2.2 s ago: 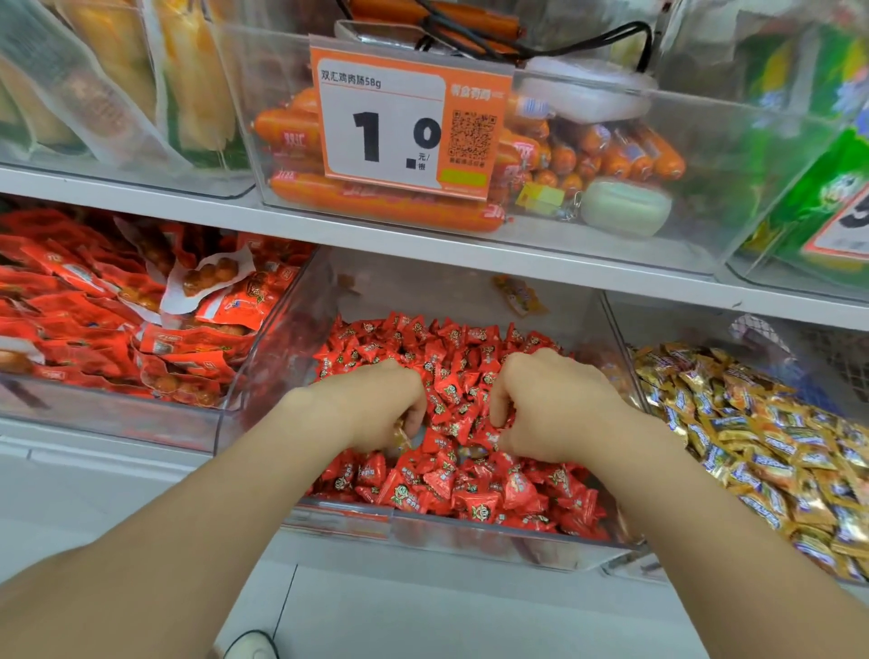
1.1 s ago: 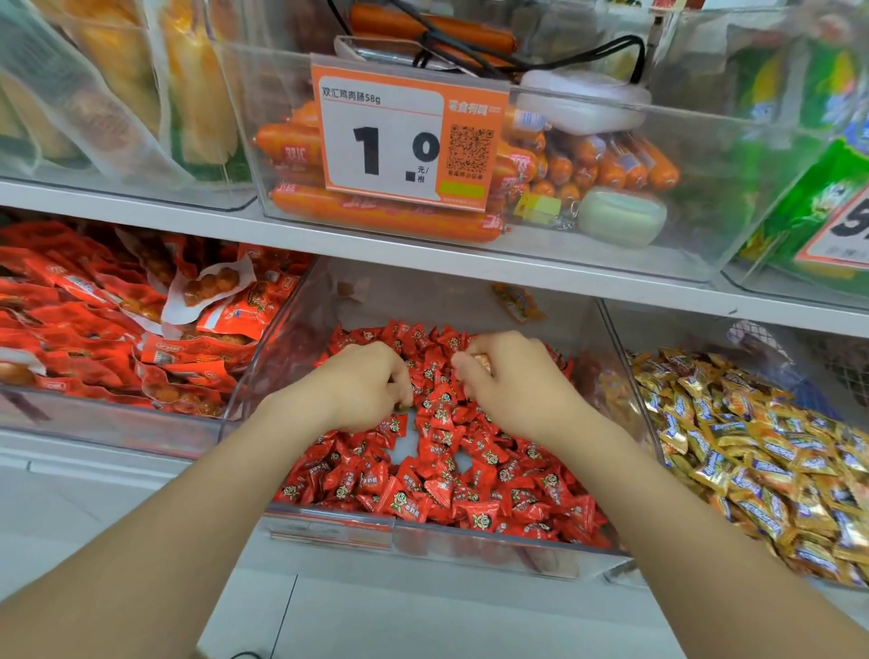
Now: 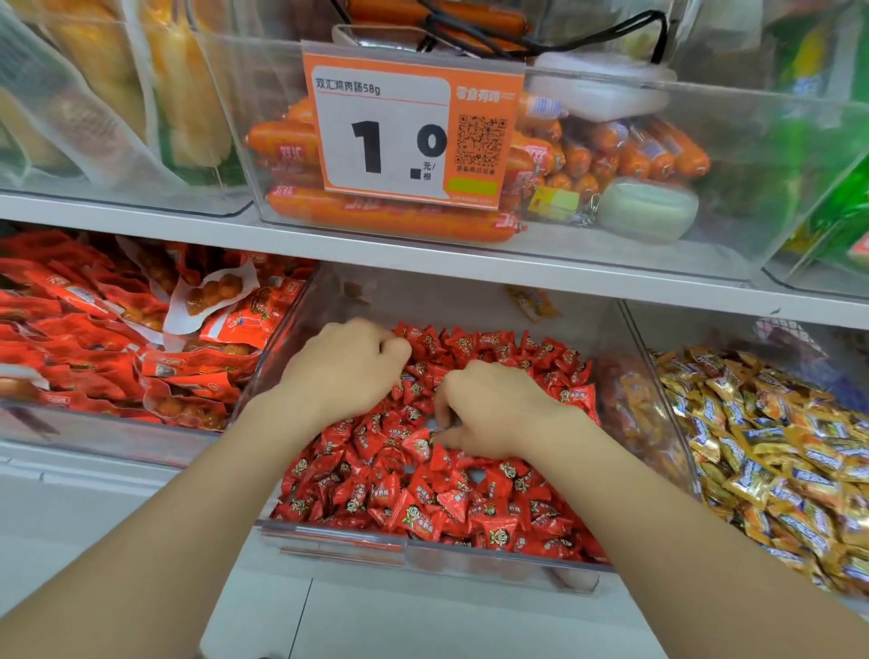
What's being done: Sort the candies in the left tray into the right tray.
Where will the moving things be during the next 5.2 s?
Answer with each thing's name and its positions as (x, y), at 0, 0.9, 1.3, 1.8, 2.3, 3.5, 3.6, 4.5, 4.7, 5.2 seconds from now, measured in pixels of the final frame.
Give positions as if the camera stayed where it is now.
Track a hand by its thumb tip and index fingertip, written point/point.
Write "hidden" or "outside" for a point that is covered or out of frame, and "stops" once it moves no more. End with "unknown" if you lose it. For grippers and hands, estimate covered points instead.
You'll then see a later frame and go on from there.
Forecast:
gold-wrapped candy: hidden hidden (428, 364) (395, 365) hidden hidden hidden hidden hidden hidden
gold-wrapped candy: hidden hidden hidden (500, 356) (676, 418) hidden hidden hidden hidden hidden
gold-wrapped candy: hidden hidden hidden hidden hidden (401, 405) (402, 401) (599, 407) (672, 409) hidden
left hand: (400, 342)/(387, 382) (394, 376)/(399, 366) (427, 369)/(408, 377) (462, 372)/(436, 388) (453, 361)/(440, 409) (367, 394)/(394, 392) (380, 406)/(398, 397) (532, 419)/(516, 378) (561, 425)/(565, 419) (560, 487)/(508, 461)
right hand: (433, 437)/(446, 422) (507, 368)/(486, 384) (502, 375)/(476, 372) (441, 340)/(444, 369) (676, 375)/(642, 386) (534, 448)/(494, 454) (509, 435)/(476, 441) (508, 375)/(506, 389) (679, 357)/(668, 388) (667, 415)/(638, 408)

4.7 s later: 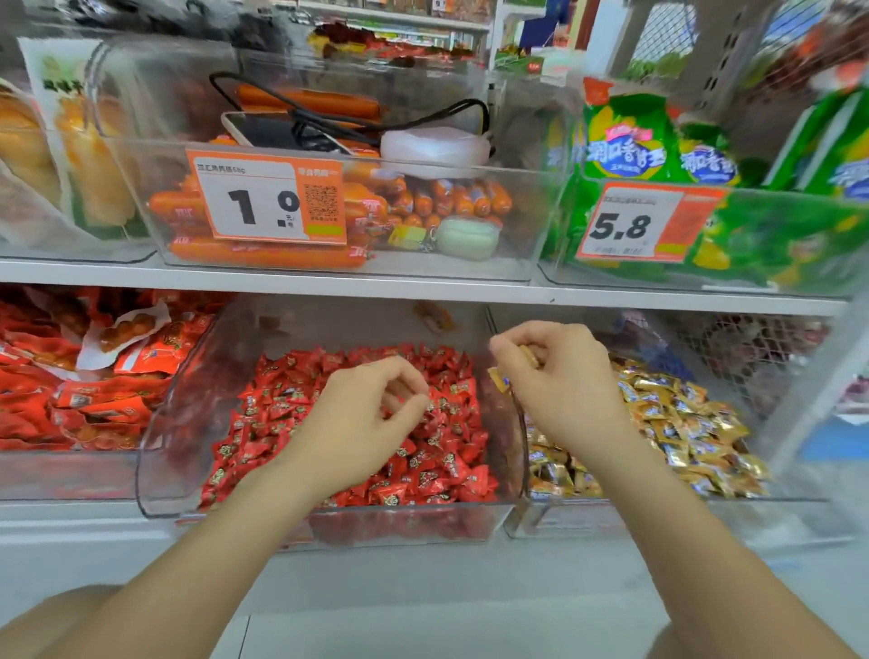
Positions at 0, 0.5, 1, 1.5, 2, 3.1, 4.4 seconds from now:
handful of red-wrapped candies: hidden hidden (373, 394) (352, 369) (354, 369) (350, 403) hidden
left hand: (427, 402)/(428, 397) (441, 457)/(407, 448) (352, 418)/(280, 371) (327, 347)/(324, 369) (342, 376)/(350, 399) (297, 414)/(311, 400) (347, 380)/(332, 402)
right hand: (499, 339)/(496, 363) (496, 382)/(477, 380) (426, 400)/(430, 386) (354, 358)/(385, 365) (357, 402)/(345, 377) (404, 453)/(353, 447) (409, 351)/(417, 383)

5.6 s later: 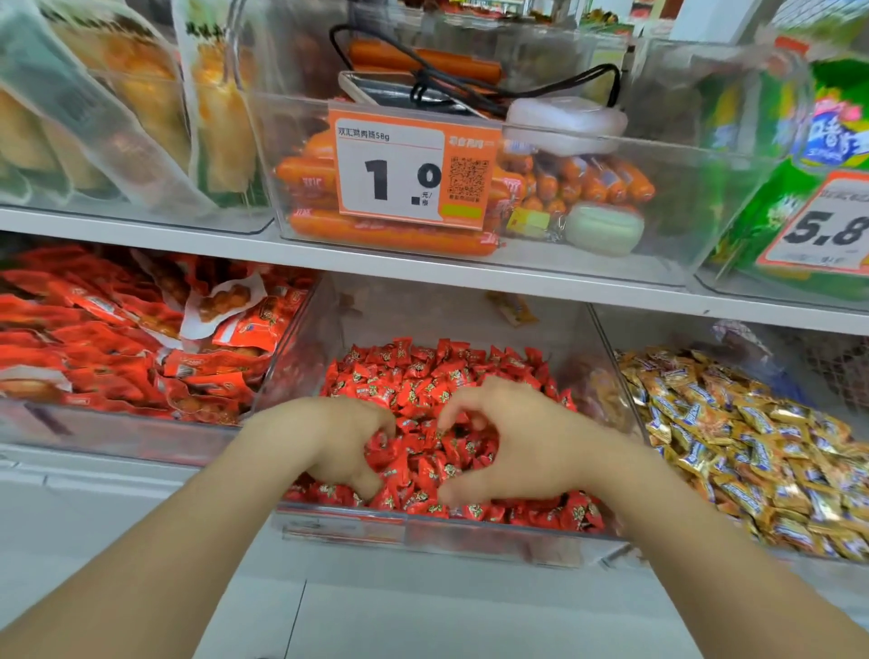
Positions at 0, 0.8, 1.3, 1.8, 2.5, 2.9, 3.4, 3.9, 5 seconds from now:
left hand: (372, 494)/(387, 438) (339, 502)/(348, 429) (369, 409)/(374, 379) (394, 506)/(372, 437) (458, 526)/(475, 485) (420, 460)/(410, 390) (427, 402)/(409, 397) (617, 433)/(590, 376) (410, 423)/(378, 401)
right hand: (446, 498)/(440, 428) (372, 513)/(372, 428) (451, 449)/(472, 410) (492, 521)/(529, 487) (552, 499)/(544, 481) (518, 422)/(479, 361) (521, 426)/(482, 415) (579, 453)/(564, 413) (423, 466)/(417, 406)

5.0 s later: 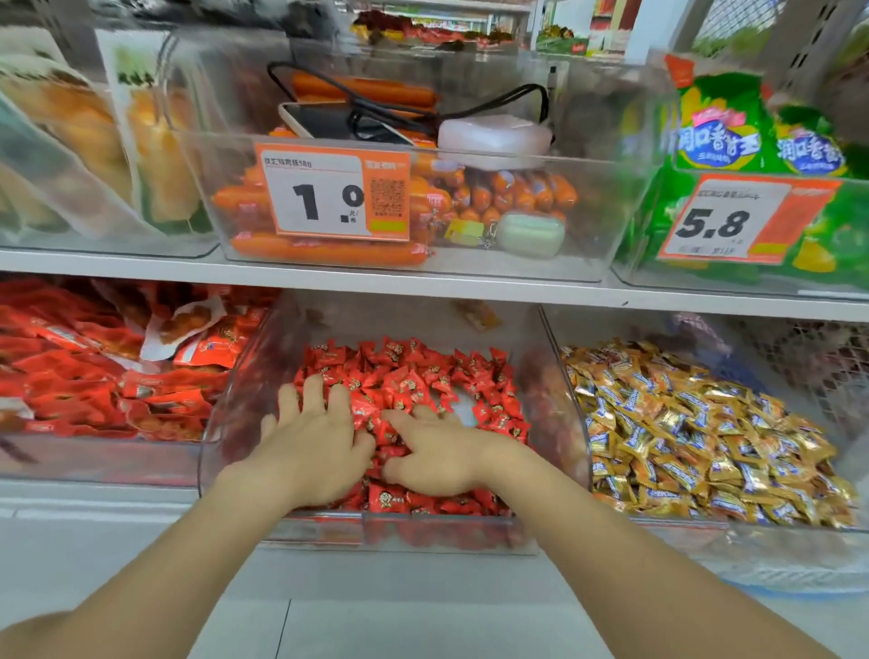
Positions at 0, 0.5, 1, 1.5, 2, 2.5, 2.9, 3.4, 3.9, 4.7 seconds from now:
clear plastic tray of red candies: (401, 432) (401, 432) (401, 432) (401, 432) (408, 429) (408, 397) (394, 398) stops
clear plastic tray of gold candies: (706, 435) (706, 435) (706, 435) (706, 435) (706, 435) (706, 435) (706, 435) (660, 432) (658, 403) (693, 414)
left hand: (371, 429)/(341, 410) (392, 405)/(373, 395) (365, 400)/(339, 359) (403, 429)/(397, 421) (311, 510)/(328, 509) (331, 453)/(352, 441) (548, 455)/(548, 444) (644, 542)/(663, 522) (645, 463)/(655, 442) (698, 437)/(658, 384)
right hand: (385, 469)/(381, 413) (443, 470)/(444, 425) (408, 438)/(417, 388) (417, 467)/(400, 412) (472, 524)/(483, 510) (482, 461)/(462, 460) (611, 433)/(585, 427) (791, 541)/(777, 518) (776, 458)/(763, 467) (683, 372)/(674, 345)

